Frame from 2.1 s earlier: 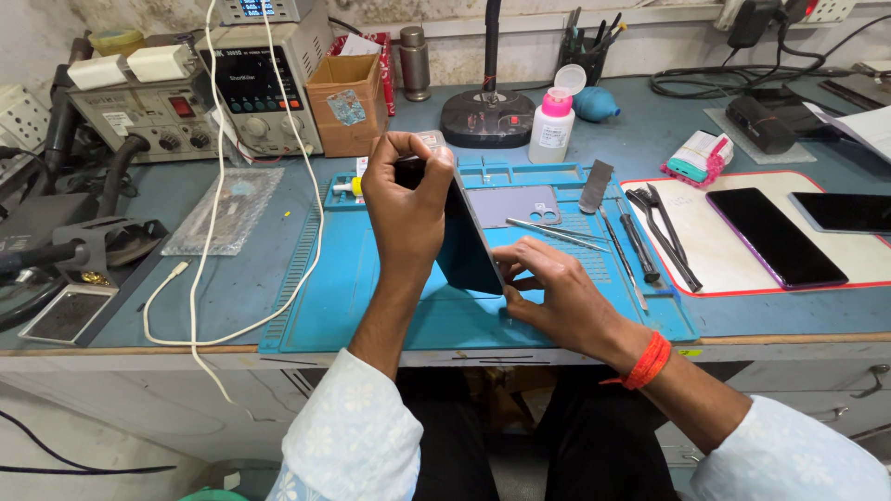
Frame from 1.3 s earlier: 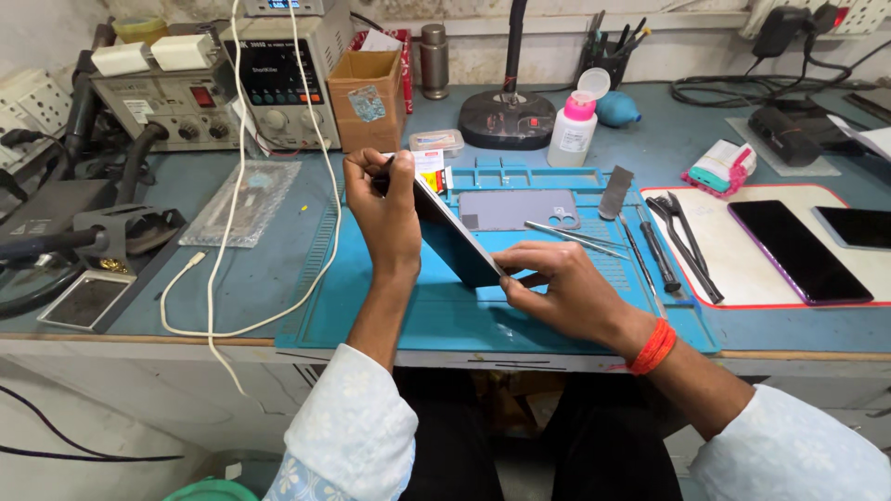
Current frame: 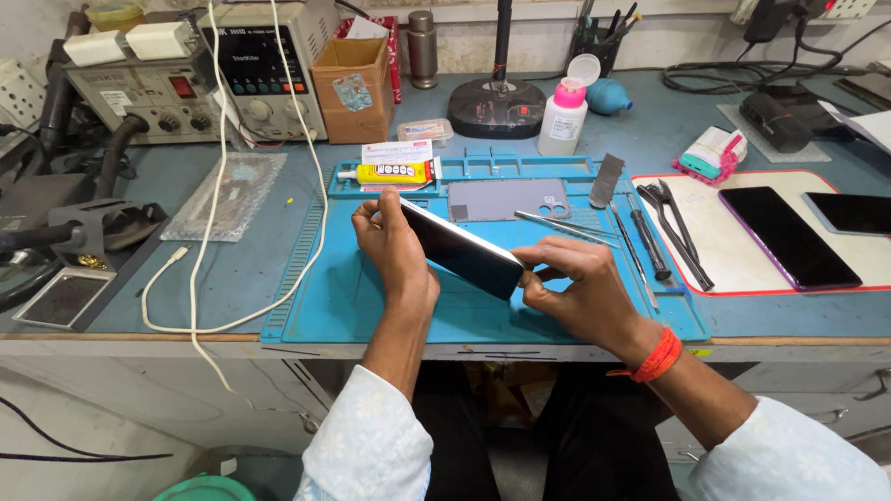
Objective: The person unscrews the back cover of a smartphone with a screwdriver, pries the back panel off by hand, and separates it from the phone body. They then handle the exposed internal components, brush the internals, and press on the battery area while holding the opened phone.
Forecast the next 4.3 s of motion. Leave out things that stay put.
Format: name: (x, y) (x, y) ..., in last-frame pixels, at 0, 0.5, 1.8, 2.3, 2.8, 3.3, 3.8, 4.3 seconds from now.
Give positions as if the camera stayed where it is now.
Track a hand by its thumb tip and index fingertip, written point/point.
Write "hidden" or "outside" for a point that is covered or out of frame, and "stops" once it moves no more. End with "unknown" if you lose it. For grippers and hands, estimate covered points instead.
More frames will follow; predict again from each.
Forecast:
smartphone body with white battery: (457, 250) (455, 250) (458, 263) (463, 269) (463, 262) stops
grey phone back frame with camera lenses: (461, 235) (460, 235) (454, 265) (463, 269) (463, 262) stops
left hand: (387, 187)/(383, 201) (384, 191)/(382, 202) (394, 190)/(406, 175) (382, 196)/(426, 178) (374, 192)/(428, 166) stops
right hand: (524, 275)/(508, 253) (522, 285)/(508, 260) (512, 337)/(502, 301) (505, 342)/(503, 284) (506, 342)/(521, 264) (504, 340)/(517, 266) stops

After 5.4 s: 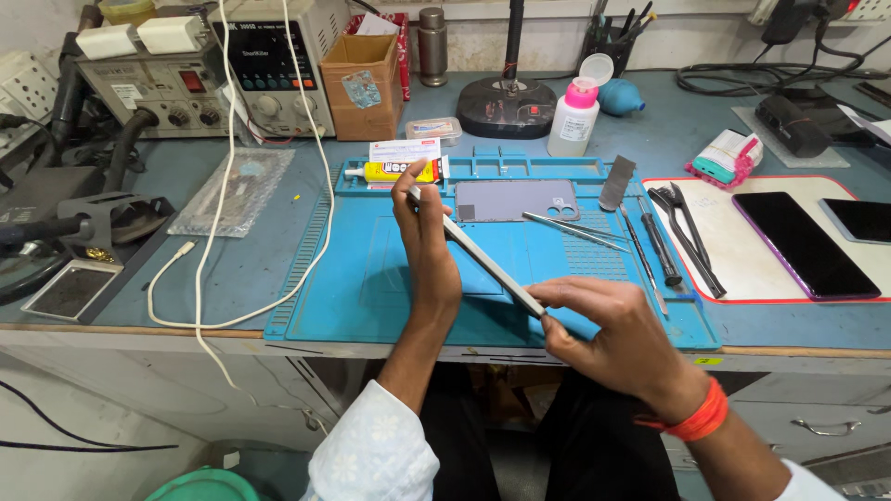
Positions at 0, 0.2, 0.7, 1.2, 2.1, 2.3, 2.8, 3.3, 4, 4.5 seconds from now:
smartphone body with white battery: (476, 253) (481, 254) (482, 254) (482, 250) (476, 258) (471, 255) (476, 263) (463, 264) (499, 247) (525, 257)
grey phone back frame with camera lenses: (477, 250) (483, 247) (486, 243) (484, 242) (479, 242) (474, 242) (479, 256) (460, 260) (498, 233) (526, 250)
left hand: (425, 190)/(426, 163) (440, 193)/(437, 188) (435, 191)/(435, 190) (430, 188)/(434, 186) (417, 191)/(424, 195) (407, 191)/(415, 189) (405, 200)/(410, 188) (384, 207)/(414, 203) (427, 197)/(424, 185) (449, 212)/(434, 186)
right hand: (545, 321)/(526, 289) (556, 319)/(530, 279) (558, 313)/(530, 267) (545, 313)/(528, 273) (531, 307)/(526, 276) (528, 316)/(521, 269) (511, 323)/(507, 251) (510, 310)/(508, 272) (544, 291)/(531, 233) (549, 296)/(540, 222)

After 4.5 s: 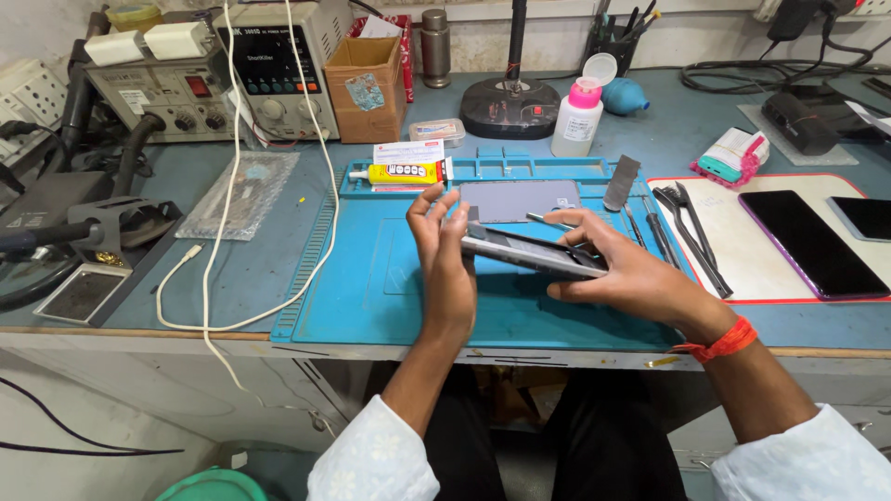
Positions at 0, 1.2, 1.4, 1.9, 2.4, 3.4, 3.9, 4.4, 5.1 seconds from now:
smartphone body with white battery: (529, 257) (520, 291) stops
grey phone back frame with camera lenses: (530, 250) (520, 279) (524, 242) (515, 197) (527, 209) (513, 219) (514, 217) (508, 247) (519, 244)
left hand: (453, 213)/(438, 187) (468, 269)/(457, 227) (453, 249)/(433, 213) (550, 253)/(498, 195) (546, 231)/(491, 172) (515, 207)/(479, 122) (492, 224)/(472, 134) (445, 288)/(444, 182) (463, 298)/(443, 203)
right hand: (553, 296)/(544, 222) (562, 325)/(563, 235) (563, 299)/(579, 210) (554, 277)/(555, 213) (538, 296)/(547, 210) (516, 318)/(541, 207) (519, 309)/(551, 204) (537, 307)/(576, 208) (557, 293)/(590, 185)

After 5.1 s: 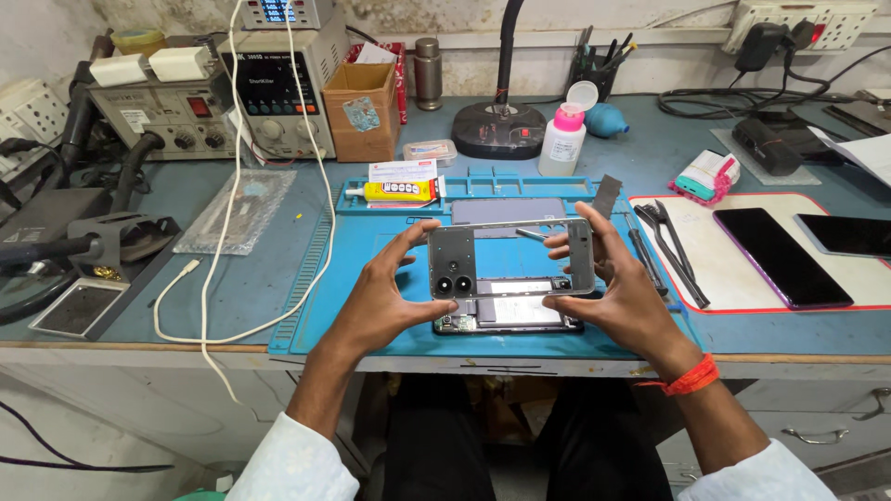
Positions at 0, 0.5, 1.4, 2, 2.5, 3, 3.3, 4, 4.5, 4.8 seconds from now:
grey phone back frame with camera lenses: (510, 259) (514, 259) (500, 258) (495, 262) (485, 269) (468, 201) (513, 189) (500, 207) stops
left hand: (456, 312)/(435, 220) (454, 314)/(438, 228) (432, 282)/(430, 240) (424, 261)/(426, 252) (422, 259)/(418, 245) (452, 238)/(413, 170) (496, 212)/(473, 143) (470, 237)/(444, 168) (451, 346)/(449, 258) (469, 348)/(467, 264)
right hand: (546, 306)/(576, 202) (565, 306)/(576, 211) (594, 278)/(560, 240) (579, 272)/(553, 255) (550, 295)/(542, 260) (563, 269)/(557, 231) (560, 271)/(556, 231) (557, 273)/(559, 236) (658, 250)/(669, 231) (673, 247)/(674, 224)

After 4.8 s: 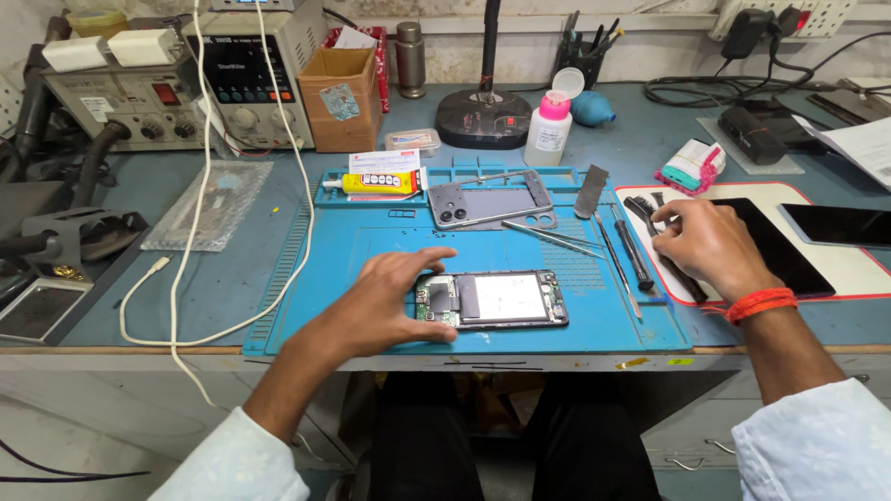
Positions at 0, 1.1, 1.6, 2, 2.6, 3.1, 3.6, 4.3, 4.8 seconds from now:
black cleaning brush: (659, 242) (615, 330) (604, 313) (602, 297) (658, 300) (677, 284) (689, 295) (637, 305) (616, 316)
left hand: (454, 343)/(453, 257) (532, 329)/(525, 273) (533, 331)/(523, 273) (532, 331)/(525, 273) (556, 339)/(556, 304) (579, 338)/(581, 335) (598, 370)/(599, 357) (588, 365)/(583, 341) (613, 325)/(597, 303)
right hand: (658, 237)/(659, 214) (605, 330)/(587, 305) (603, 320)/(589, 292) (598, 305)/(588, 283) (656, 309)/(645, 289) (678, 291)/(662, 262) (698, 282)/(663, 254) (647, 288)/(611, 266) (628, 299)/(595, 280)

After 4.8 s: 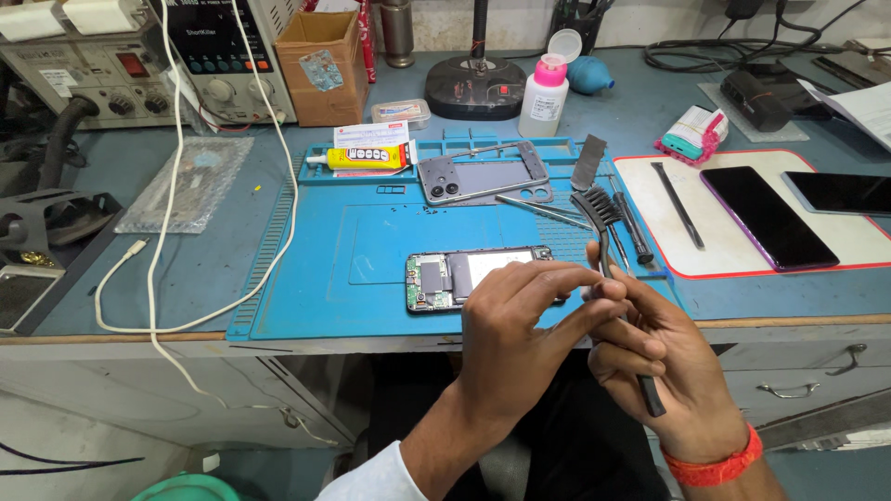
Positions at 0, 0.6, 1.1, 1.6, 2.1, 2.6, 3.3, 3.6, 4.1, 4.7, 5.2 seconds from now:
smartphone body with white battery: (476, 276) (476, 276) (476, 276) (476, 276) (485, 279) (483, 275) (492, 219) (486, 228) (497, 247) (497, 247) (494, 241)
black cleaning brush: (615, 292) (607, 287) (604, 287) (706, 231) (680, 217) (682, 233) stops
left hand: (612, 302)/(595, 279) (599, 287)/(587, 272) (593, 281)/(584, 270) (507, 274)/(499, 248) (440, 327)/(427, 232) (437, 322)/(433, 239) (414, 243)/(334, 188) (483, 233)/(447, 185) (465, 230)/(484, 222) (465, 229)/(486, 224) (464, 233)/(448, 194)
right hand: (626, 274)/(593, 255) (615, 270)/(589, 250) (615, 270)/(590, 252) (710, 220)/(702, 198) (670, 220)/(680, 184) (523, 275)/(521, 225) (539, 223)/(525, 216) (526, 246)/(520, 209) (545, 237)/(518, 242) unknown

